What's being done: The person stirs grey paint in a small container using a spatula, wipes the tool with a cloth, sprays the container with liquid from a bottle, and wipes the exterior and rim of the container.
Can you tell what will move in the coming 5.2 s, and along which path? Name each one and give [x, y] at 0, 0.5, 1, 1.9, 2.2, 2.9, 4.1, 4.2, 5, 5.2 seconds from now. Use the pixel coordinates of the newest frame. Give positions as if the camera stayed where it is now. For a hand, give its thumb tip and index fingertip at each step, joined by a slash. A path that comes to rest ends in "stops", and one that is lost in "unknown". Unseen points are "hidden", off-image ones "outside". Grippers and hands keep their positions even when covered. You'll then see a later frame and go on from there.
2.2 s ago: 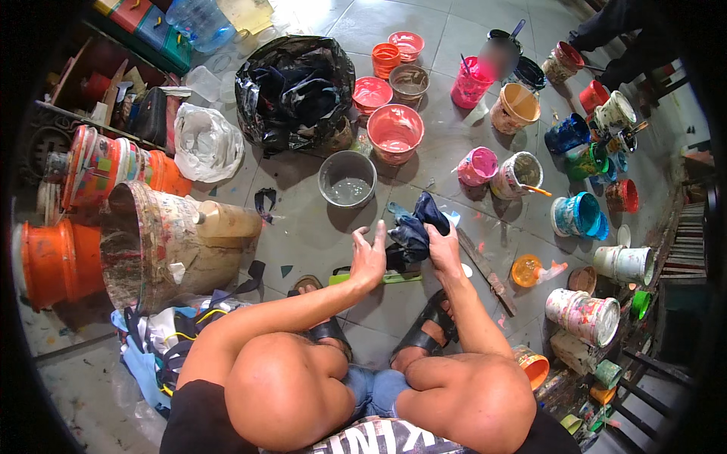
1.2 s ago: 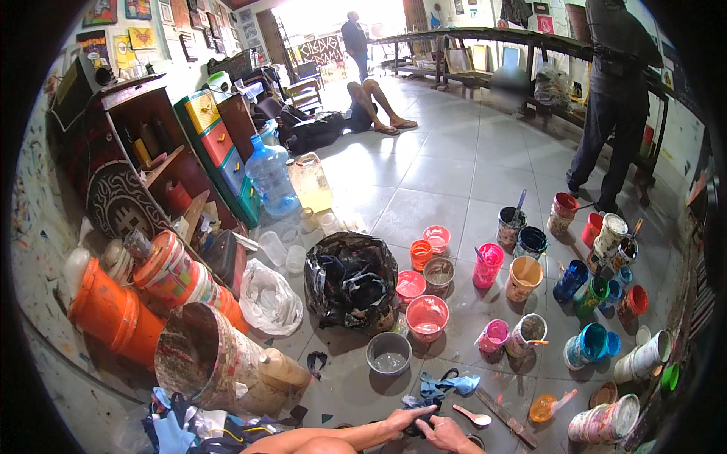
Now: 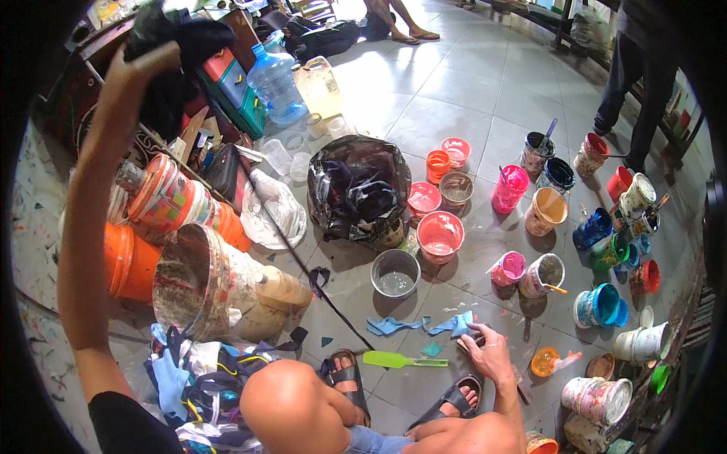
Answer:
dark navy cloth: [176, 51] [181, 75] [187, 101] [372, 215] [348, 198] [374, 195] hidden hidden hidden hidden
right hand: [464, 339]/[471, 328] [374, 339]/[392, 297] [322, 241]/[328, 205] [350, 130]/[342, 148] [332, 156]/[353, 155] [375, 231]/[389, 200] [368, 181]/[380, 190] [360, 183]/[373, 191] [400, 172]/[405, 178] [386, 161]/[387, 165]

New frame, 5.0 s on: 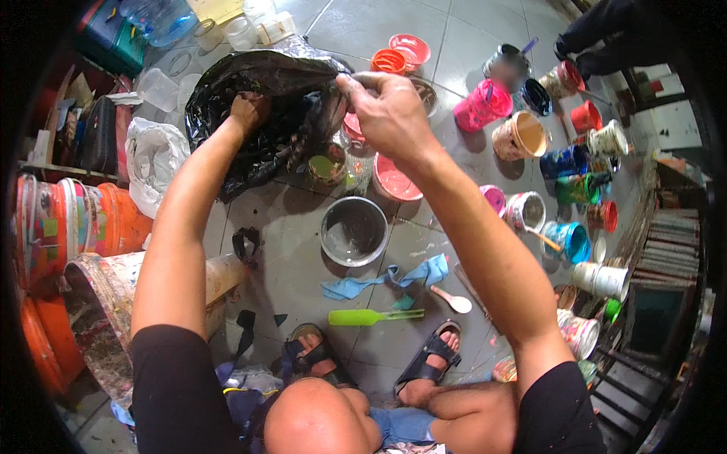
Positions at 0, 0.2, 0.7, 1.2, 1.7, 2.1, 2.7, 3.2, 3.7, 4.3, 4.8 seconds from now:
black plastic trash bag: [264, 116] [230, 123] [243, 112] stops
plain white round lid: [599, 249] [599, 249] [599, 249] [599, 249] [599, 249] [599, 249] [599, 249] [599, 249] [599, 249] [583, 236] [609, 239]
left hand: [259, 107]/[260, 95] [217, 118]/[215, 98] [200, 100]/[197, 95] [212, 38]/[213, 22] [188, 88]/[189, 56] [208, 93]/[200, 62] [193, 128]/[190, 96] [153, 164]/[147, 127] [156, 208]/[132, 165] [123, 230]/[100, 176] [145, 253]/[111, 210]
right hand: [333, 80]/[337, 88] [316, 64]/[310, 70] [465, 337]/[466, 316] [502, 371]/[511, 360] [553, 304]/[563, 292] [528, 338]/[529, 327] [465, 381]/[472, 375] [572, 316]/[580, 315] [576, 241]/[578, 242] [572, 233]/[571, 234] [614, 237]/[617, 237]

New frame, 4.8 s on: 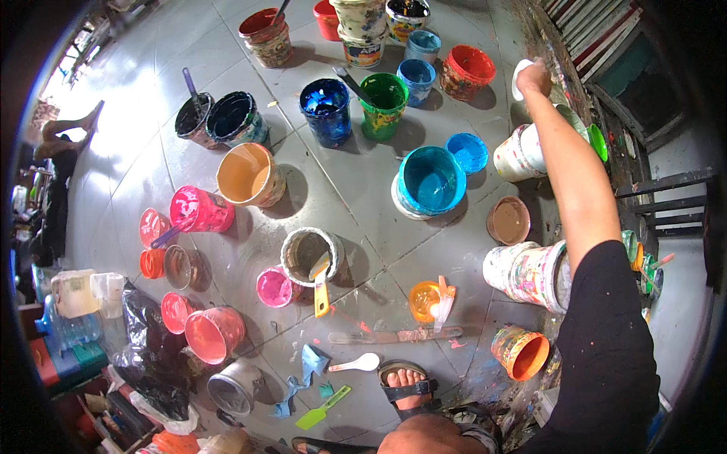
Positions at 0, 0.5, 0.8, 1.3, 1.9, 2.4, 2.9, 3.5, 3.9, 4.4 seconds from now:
plain white round lid: [523, 79] [436, 40] [347, 96] [246, 349] [235, 358] [342, 368] [398, 263] [386, 234] stops
left hand: outside outside outside [251, 419]/[224, 407] [246, 396]/[231, 398] [214, 409]/[202, 412] [201, 412]/[192, 415] [165, 416]/[155, 415] [131, 402]/[114, 393] [78, 324]/[61, 279]
right hand: [527, 68]/[531, 63] [479, 32]/[471, 23] [393, 54]/[379, 31] [252, 336]/[242, 323] [221, 348]/[211, 337] [359, 373]/[332, 367] [389, 290]/[383, 263] [419, 396]/[418, 389] [572, 353]/[584, 345] [640, 248]/[645, 243]

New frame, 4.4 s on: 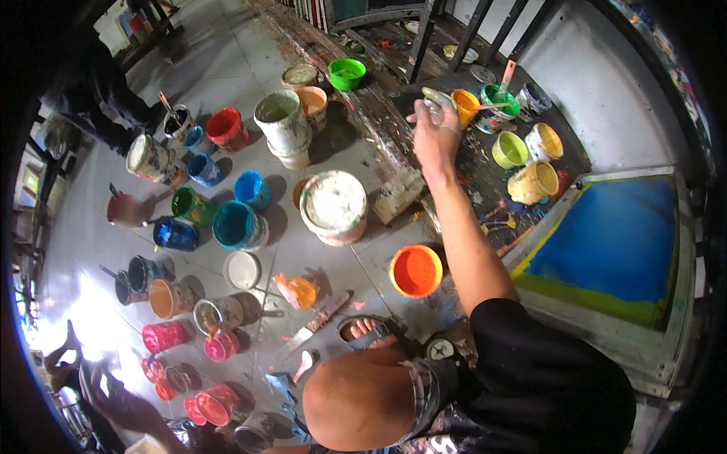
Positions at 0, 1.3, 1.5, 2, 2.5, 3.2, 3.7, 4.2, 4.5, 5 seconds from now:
paint-stained lid with yellowish rim: [415, 27] [415, 27] [415, 27] [415, 27] [415, 27] [415, 27] [415, 27] [431, 37] [450, 28] [464, 43]
left hand: [108, 373]/[98, 363] [424, 105]/[404, 87] [422, 106]/[401, 89] [422, 110]/[401, 91] [426, 105]/[406, 90] [425, 105]/[403, 86] [425, 105]/[401, 86] [425, 107]/[397, 81] [435, 100]/[403, 81] [237, 200]/[277, 218]
right hand: [424, 100]/[429, 90] [445, 62]/[448, 58] [437, 49]/[439, 46] [428, 44]/[432, 41] [440, 43]/[435, 40] [431, 38]/[430, 32] [431, 41]/[431, 38] [438, 36]/[437, 30] [463, 30]/[461, 31] [467, 35]/[485, 38]

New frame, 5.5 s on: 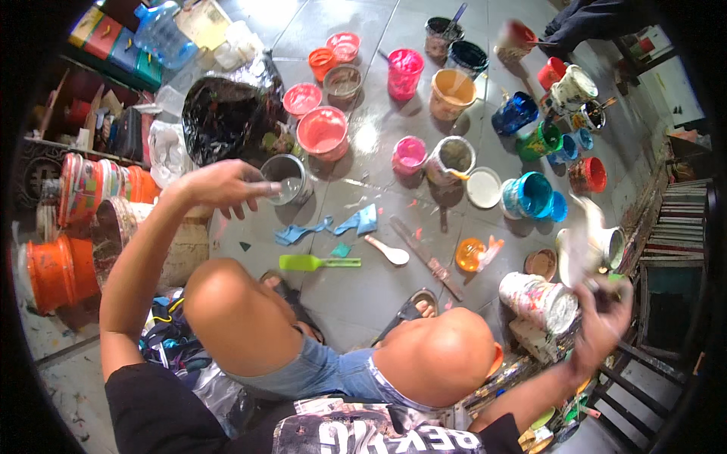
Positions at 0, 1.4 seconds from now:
paint-stained lid with yellowish rim: [579, 244] [349, 204]
left hand: [277, 197]/[260, 203] [316, 267]/[315, 249]
right hand: [577, 288]/[595, 287] [397, 277]/[407, 266]

